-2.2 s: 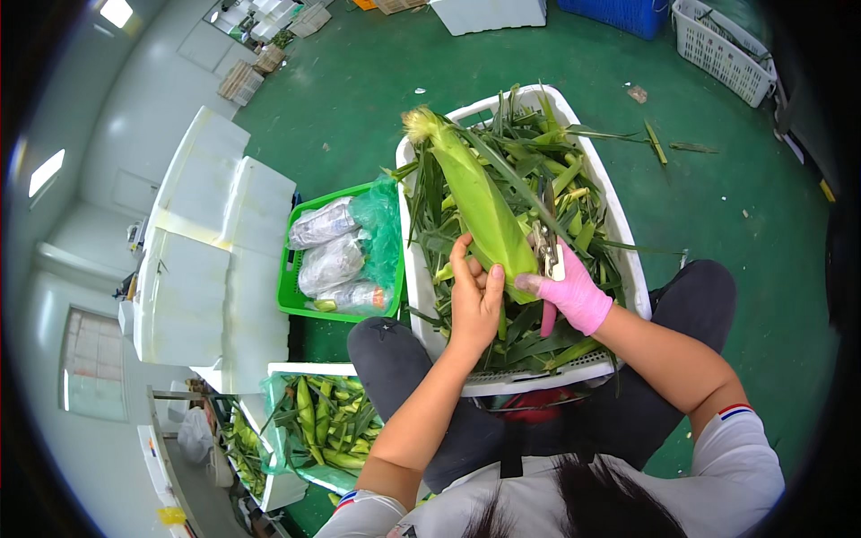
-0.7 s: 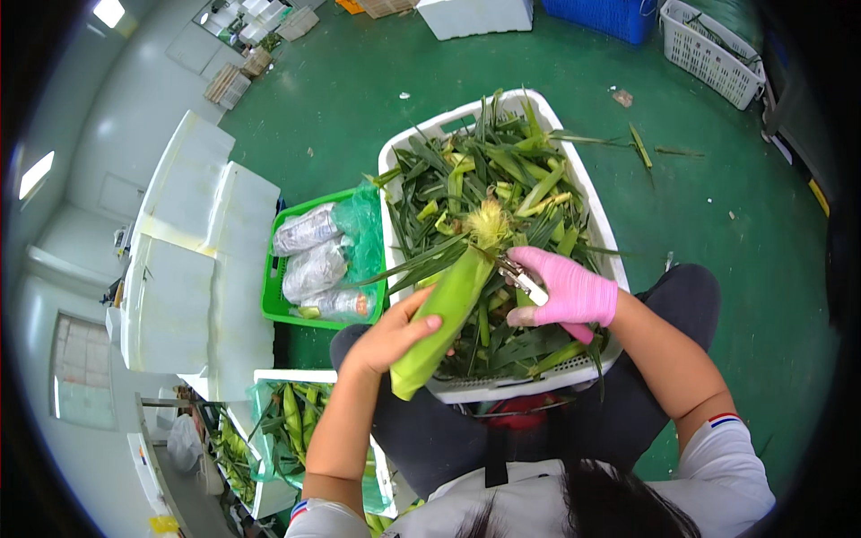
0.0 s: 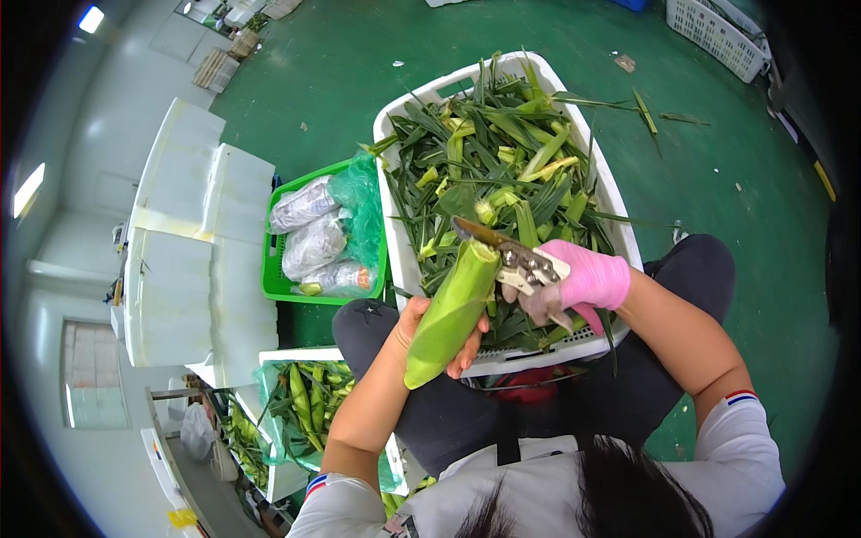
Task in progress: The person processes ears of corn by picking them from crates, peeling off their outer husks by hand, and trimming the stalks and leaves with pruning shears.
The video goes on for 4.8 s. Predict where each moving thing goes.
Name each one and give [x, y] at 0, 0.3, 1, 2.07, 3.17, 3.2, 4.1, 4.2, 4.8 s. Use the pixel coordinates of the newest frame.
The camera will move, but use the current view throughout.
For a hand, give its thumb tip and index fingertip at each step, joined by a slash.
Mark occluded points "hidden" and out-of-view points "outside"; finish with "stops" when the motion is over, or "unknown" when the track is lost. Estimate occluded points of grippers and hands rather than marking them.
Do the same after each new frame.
pruning shears with pink and white handles: [522, 261] [521, 250] [536, 244] [562, 280] [505, 266] [504, 261] [573, 182] [561, 193] [515, 231]
green ear of corn: [451, 312] [416, 277] [317, 428] hidden hidden hidden hidden hidden hidden
green ear of corn: hidden hidden hidden [312, 381] [412, 288] [415, 283] [471, 219] [449, 216] [407, 248]
left hand: [421, 295]/[484, 323] [385, 276]/[445, 259] [309, 443]/[320, 425] [326, 396]/[315, 406] [387, 350]/[378, 292] [386, 342]/[379, 287] [480, 238]/[479, 217] [459, 212]/[468, 203] [407, 238]/[409, 212]
right hand: [530, 308]/[513, 296] [529, 286]/[507, 281] [540, 225]/[532, 237] [557, 256]/[554, 258] [510, 314]/[504, 289] [508, 306]/[505, 289] [570, 199]/[539, 214] [570, 217]/[526, 228] [502, 268]/[493, 236]

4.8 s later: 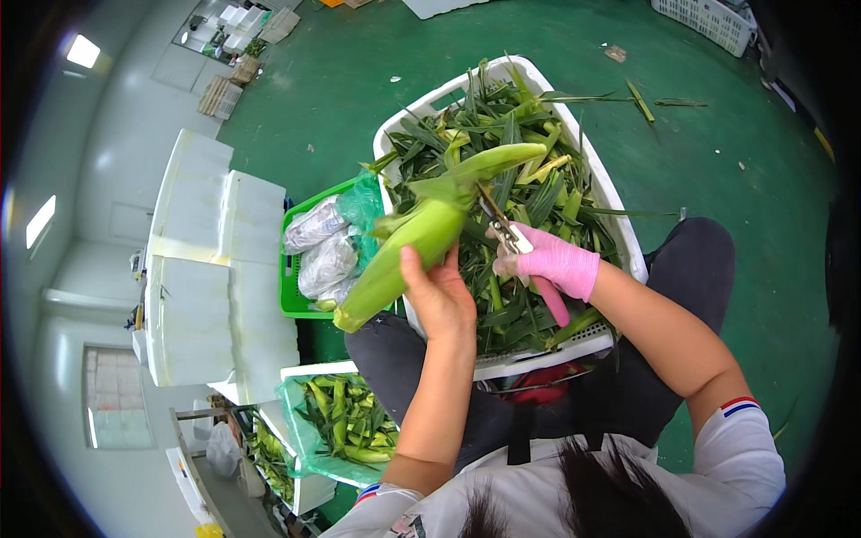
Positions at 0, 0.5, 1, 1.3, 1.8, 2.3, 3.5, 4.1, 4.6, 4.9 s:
pruning shears with pink and white handles: [509, 234] [514, 260] [508, 257] [542, 205] [549, 196] [550, 195] [549, 216] [437, 277] [516, 234] [532, 181]
green ear of corn: [405, 258] [424, 296] [425, 271] [412, 290] [422, 309] outside hidden hidden hidden hidden
green ear of corn: hidden hidden hidden hidden hidden hidden [383, 419] [372, 281] [451, 269] [458, 276]
left hand: [402, 249]/[406, 224] [445, 296]/[412, 269] [397, 276]/[416, 252] [371, 279]/[411, 253] [382, 318]/[426, 257] outside/[388, 532] [383, 423]/[388, 422] [389, 346]/[349, 317] [452, 308]/[449, 278] [447, 317]/[442, 263]
right hand: [497, 271]/[490, 241] [506, 276]/[494, 266] [500, 285]/[500, 282] [535, 231]/[524, 234] [530, 228]/[527, 216] [547, 215]/[545, 199] [526, 217]/[525, 186] [445, 327]/[432, 255] [514, 266]/[517, 259] [527, 225]/[520, 201]

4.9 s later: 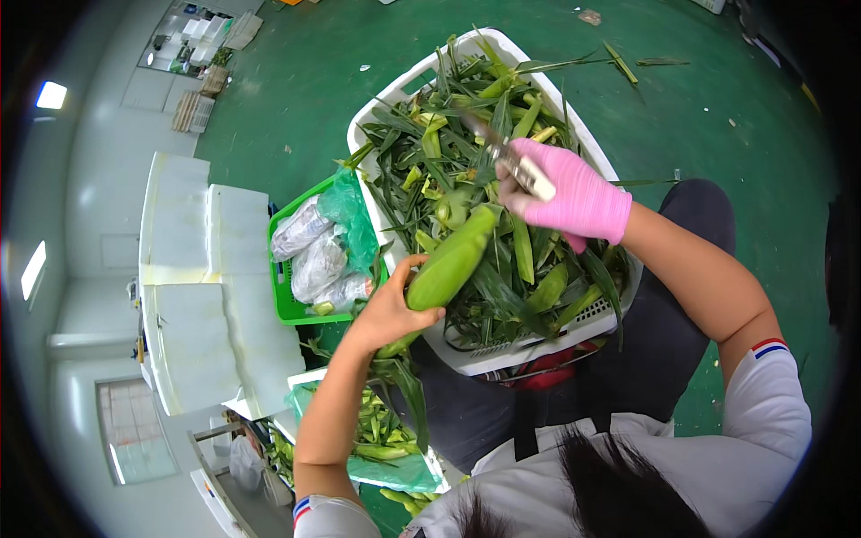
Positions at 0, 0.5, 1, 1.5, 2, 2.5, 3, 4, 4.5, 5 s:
pruning shears with pink and white handles: [513, 160] [517, 210] [546, 149] [512, 255] [509, 302] [531, 192] [519, 97] [524, 130] [499, 236] [492, 230]
green ear of corn: [447, 269] [424, 212] [388, 286] [451, 329] [434, 330] [362, 455] hidden hidden hidden hidden
green ear of corn: hidden hidden hidden hidden hidden hidden hidden [318, 386] [434, 303] [420, 281]
left hand: [440, 313]/[428, 256] [414, 250]/[404, 231] [343, 279]/[382, 228] [459, 323]/[471, 297] [418, 356]/[472, 324] [340, 459]/[350, 431] [404, 508]/[410, 502] [331, 398]/[324, 388] [396, 326]/[448, 317] [381, 289]/[431, 292]
right hand: [512, 209]/[502, 184] [504, 264]/[500, 208] [546, 180]/[540, 135] [517, 299]/[492, 235] [533, 344]/[511, 321] [545, 163]/[522, 180] [519, 112]/[523, 105] [534, 181]/[511, 139] [509, 280]/[479, 205] [499, 262]/[491, 230]

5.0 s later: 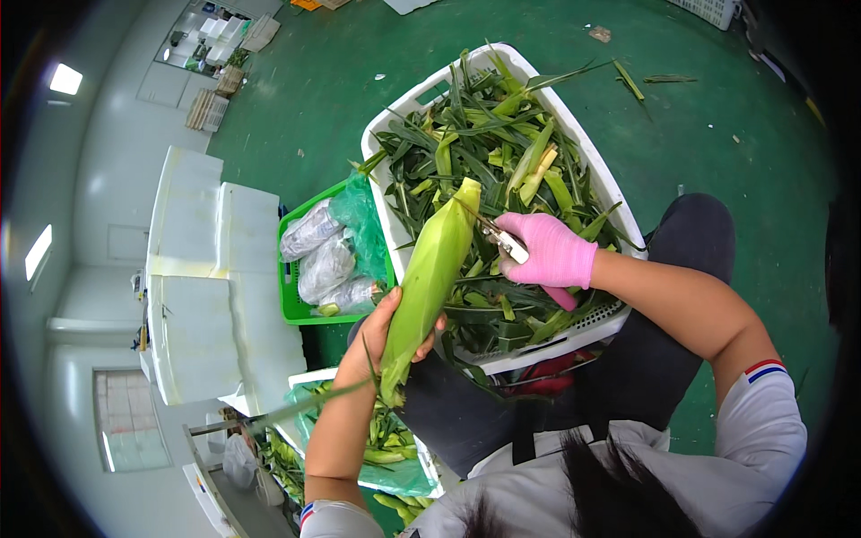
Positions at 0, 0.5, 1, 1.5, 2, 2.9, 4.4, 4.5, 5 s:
pruning shears with pink and white handles: [499, 237] [525, 164] [567, 94] [504, 250] [504, 255] [508, 269] [560, 235] [547, 247] [438, 313]
green ear of corn: [429, 282] [464, 252] [487, 288] [468, 290] [469, 270] [431, 312] hidden hidden hidden
green ear of corn: hidden hidden hidden hidden hidden hidden [375, 428] [368, 439] [327, 327]
left hand: [392, 287]/[438, 294] [466, 316]/[439, 260] [478, 340]/[474, 308] [425, 270]/[442, 237] [464, 281]/[473, 266] [407, 332]/[450, 303] [386, 436]/[393, 438] [377, 442]/[385, 445] [407, 401]/[388, 381]
right hand: [504, 267]/[499, 237] [511, 214]/[497, 189] [556, 125]/[556, 102] [496, 300]/[490, 271] [504, 299]/[503, 249] [510, 301]/[497, 295] [557, 207]/[550, 220] [542, 215]/[537, 227] [435, 356]/[427, 309]

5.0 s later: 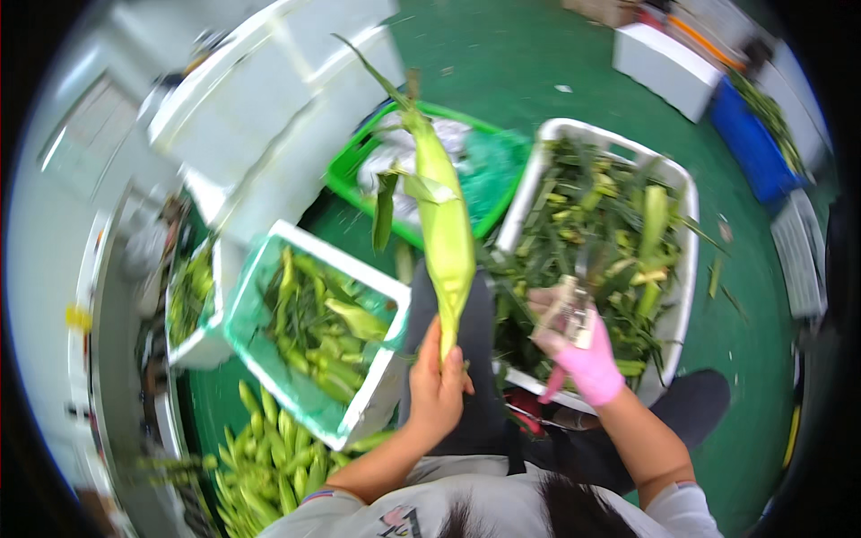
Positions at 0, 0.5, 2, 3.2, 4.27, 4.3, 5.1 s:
pruning shears with pink and white handles: [573, 307] [624, 327] [620, 348] [588, 342] [613, 337] [614, 338] [619, 323]
green ear of corn: [443, 222] [607, 251] [548, 290] [515, 231] hidden hidden hidden
green ear of corn: [357, 320] [357, 320] [357, 320] [357, 320] [357, 320] [357, 320] [347, 279]
left hand: [458, 352]/[445, 318] [615, 274]/[607, 260] [529, 265]/[566, 291] [510, 220]/[502, 196] [259, 418]/[265, 414] [285, 390]/[292, 385] [383, 321]/[363, 296]
right hand: [546, 337]/[554, 294] [603, 355]/[626, 312] [624, 365]/[588, 371] [569, 369]/[582, 333] [624, 314]/[609, 316] [627, 316]/[612, 317] [599, 349]/[596, 316]

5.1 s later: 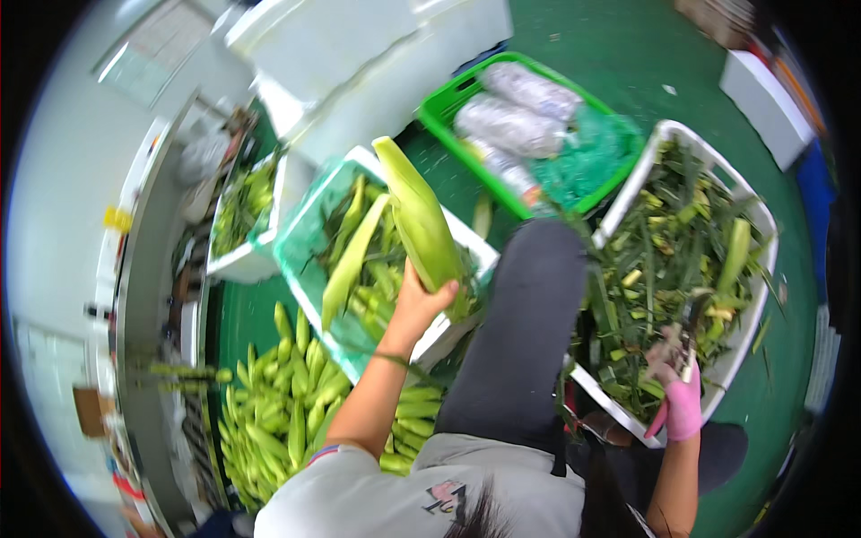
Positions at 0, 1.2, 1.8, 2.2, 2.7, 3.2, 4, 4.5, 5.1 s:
pruning shears with pink and white handles: [686, 347] [759, 321] [765, 319] [769, 325] [745, 323] [752, 328] [695, 333] [699, 340] [682, 350]
green ear of corn: [422, 229] [695, 295] [715, 290] [714, 271] [684, 257] [684, 265] [668, 266] [648, 295] [641, 321]
left hand: [456, 283]/[437, 250] [647, 317]/[694, 266] [697, 319]/[699, 264] [711, 262]/[708, 279] [684, 298]/[675, 237] [661, 287]/[692, 238] [678, 288]/[669, 268] [660, 316]/[638, 299] [652, 316]/[642, 332]
right hand: [663, 368]/[666, 332] [745, 324]/[744, 299] [754, 325]/[747, 299] [755, 326]/[769, 312] [734, 340]/[767, 314] [744, 319]/[735, 319] [674, 360]/[690, 319] [679, 366]/[682, 356] [661, 377]/[666, 354]

